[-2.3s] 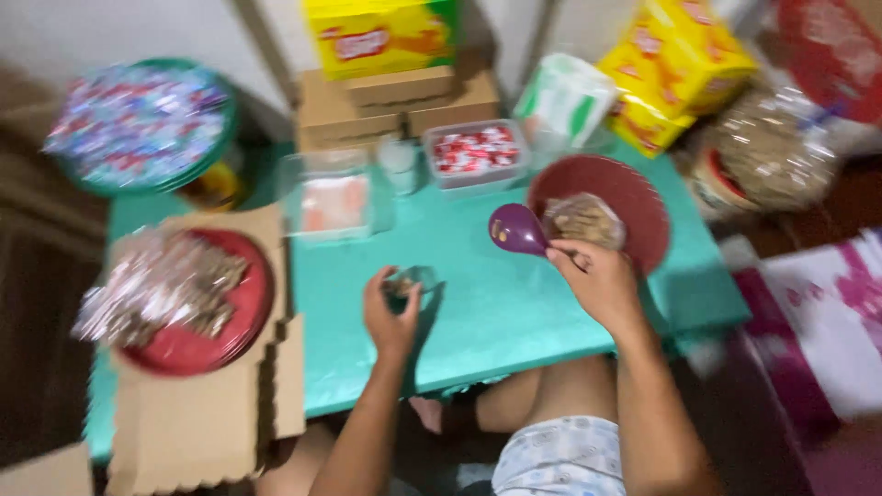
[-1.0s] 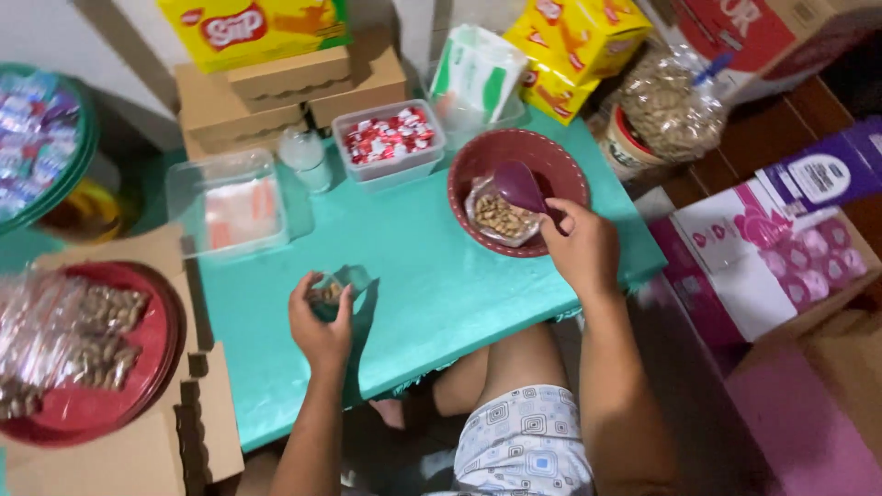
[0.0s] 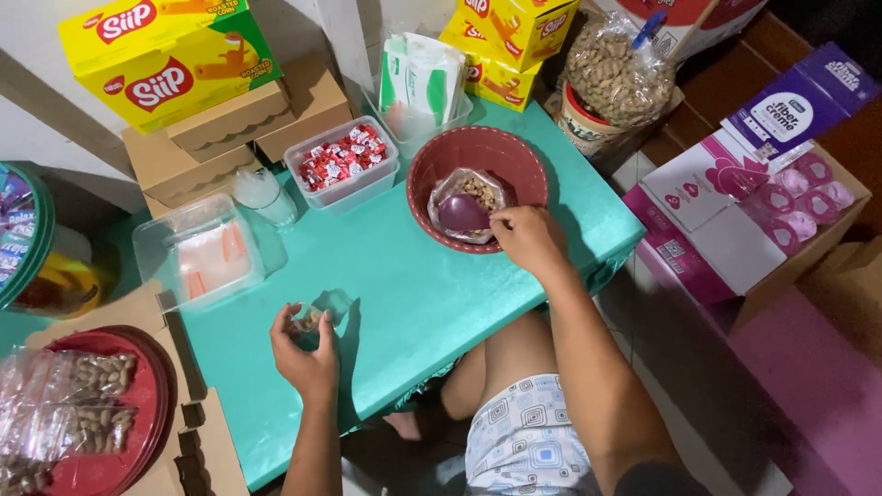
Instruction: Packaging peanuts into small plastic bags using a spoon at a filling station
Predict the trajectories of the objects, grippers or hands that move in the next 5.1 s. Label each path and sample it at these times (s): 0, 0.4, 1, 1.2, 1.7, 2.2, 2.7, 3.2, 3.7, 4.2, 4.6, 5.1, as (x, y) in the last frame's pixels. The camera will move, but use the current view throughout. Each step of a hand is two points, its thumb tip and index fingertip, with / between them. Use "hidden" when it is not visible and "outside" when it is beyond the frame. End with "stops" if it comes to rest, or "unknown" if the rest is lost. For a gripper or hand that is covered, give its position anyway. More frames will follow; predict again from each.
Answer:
purple plastic spoon: (481, 216) (480, 214) (488, 215) (486, 212) (387, 255) (333, 293) (449, 204) (493, 203) (469, 216) (489, 215) stops
left hand: (325, 316)/(285, 307) (326, 316)/(287, 306) (324, 314)/(286, 306) (324, 313)/(286, 307) (335, 315)/(295, 308) (328, 313)/(292, 305) (328, 314)/(290, 306) (324, 313)/(284, 305) (328, 312)/(289, 307) (327, 311)/(281, 307) (290, 320)/(281, 301) (328, 326)/(304, 299)
right hand: (496, 224)/(489, 218) (492, 225)/(487, 213) (499, 226)/(497, 219) (498, 221)/(496, 212) (404, 270)/(399, 256) (343, 310)/(326, 296) (463, 220)/(459, 205) (509, 226)/(501, 210) (447, 233)/(442, 215) (335, 330)/(310, 294) (331, 303)/(332, 297) (334, 294)/(324, 285)

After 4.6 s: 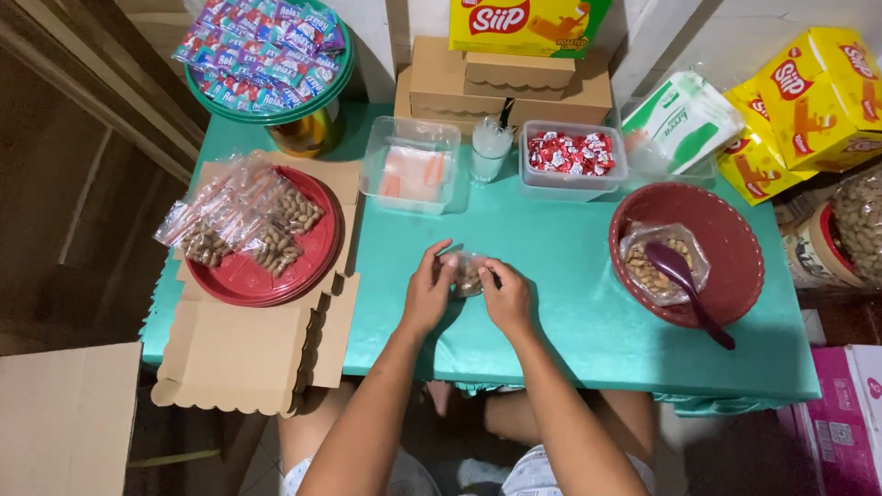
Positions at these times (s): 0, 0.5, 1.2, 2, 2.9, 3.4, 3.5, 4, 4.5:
small clear plastic bag of peanuts: (466, 274) (469, 273) (464, 274) (471, 281) (470, 283) (467, 287) (466, 287) (470, 295) (470, 295)
left hand: (450, 261)/(450, 241) (474, 286)/(467, 251) (470, 284)/(458, 247) (448, 265)/(461, 252) (470, 281)/(482, 276) (462, 273)/(469, 264) (462, 275)/(470, 263) stops
right hand: (480, 268)/(481, 263) (493, 262)/(487, 250) (485, 266)/(480, 260) (483, 271)/(478, 274) (475, 287)/(479, 257) (469, 289)/(472, 259) (470, 288)/(472, 259) (478, 271)/(478, 266) (477, 275)/(477, 270)

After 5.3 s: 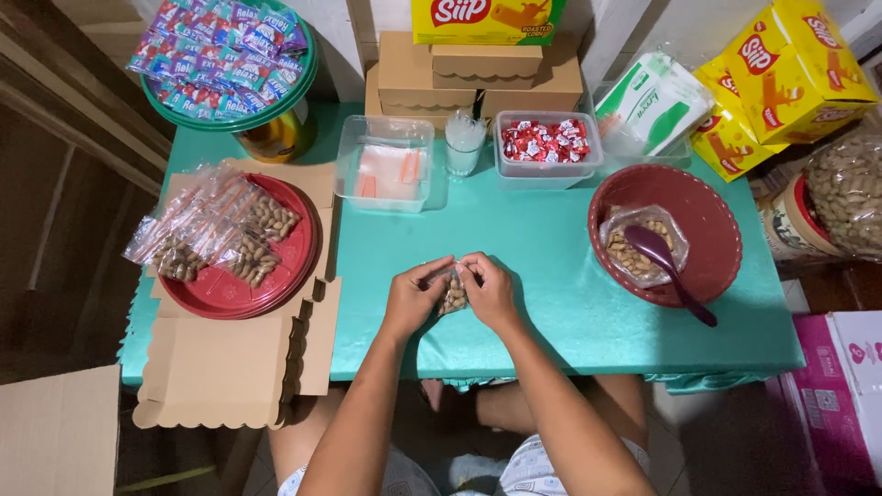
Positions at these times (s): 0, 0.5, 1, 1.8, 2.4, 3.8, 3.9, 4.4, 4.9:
small clear plastic bag of peanuts: (452, 289) (452, 290) (451, 290) (447, 294) (452, 290) (454, 269) (455, 272) (461, 287) (462, 289)
left hand: (448, 280)/(455, 258) (447, 280)/(451, 254) (447, 278)/(450, 254) (448, 276)/(443, 244) (450, 274)/(438, 244) (444, 266)/(446, 267) (440, 267)/(452, 271) (446, 270)/(451, 269) (450, 270)/(449, 276)
right hand: (462, 266)/(460, 269) (461, 267)/(460, 268) (461, 267)/(459, 271) (460, 269)/(457, 274) (464, 269)/(463, 273) (450, 284)/(458, 255) (449, 290)/(455, 255) (468, 280)/(456, 261) (456, 274)/(456, 272)

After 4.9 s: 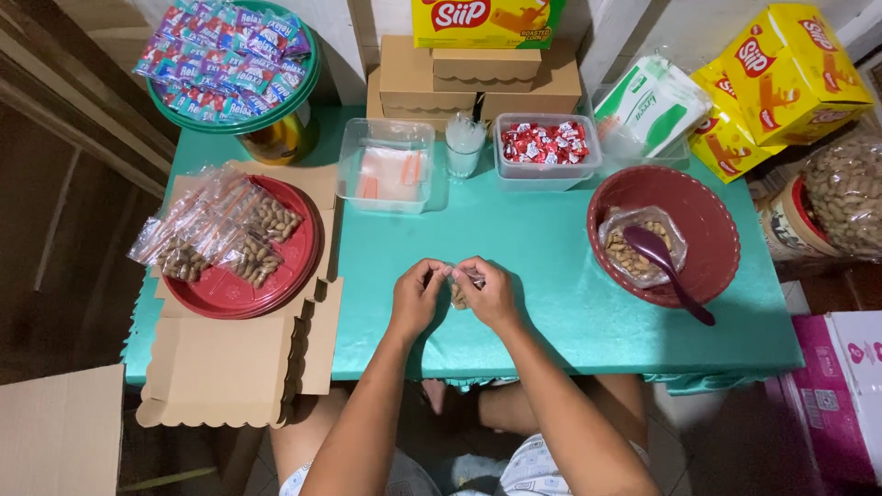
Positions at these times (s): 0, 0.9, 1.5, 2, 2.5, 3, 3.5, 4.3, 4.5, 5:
small clear plastic bag of peanuts: (462, 288) (446, 266) (453, 258) (457, 257) (447, 257) (446, 268) (446, 260) (435, 261) (436, 261) (441, 268)
left hand: (450, 269)/(449, 275) (422, 259)/(429, 268) (453, 276)/(437, 243) (444, 271)/(449, 263) (447, 266)/(441, 277) (442, 263)/(438, 273) (443, 271)/(432, 248) (442, 269)/(420, 233) (438, 269)/(420, 230) (435, 268)/(424, 241)
right hand: (456, 273)/(456, 272) (449, 282)/(466, 238) (458, 268)/(475, 234) (448, 268)/(463, 260) (453, 266)/(459, 259) (456, 265)/(460, 269) (459, 265)/(460, 260) (457, 270)/(463, 248) (451, 274)/(462, 250) (449, 275)/(457, 263)

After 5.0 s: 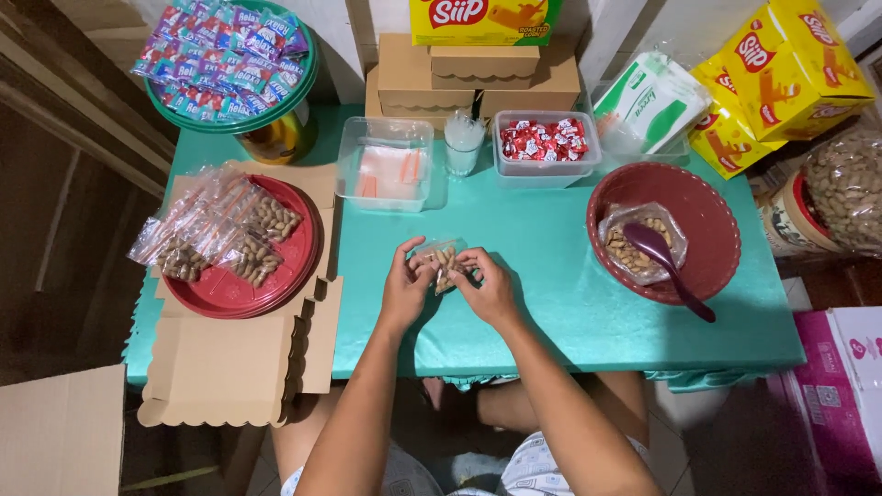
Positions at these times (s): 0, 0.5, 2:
small clear plastic bag of peanuts: (441, 265) (438, 262) (457, 252)
right hand: (449, 272)/(457, 260) (450, 276)/(458, 262) (464, 251)/(469, 242)

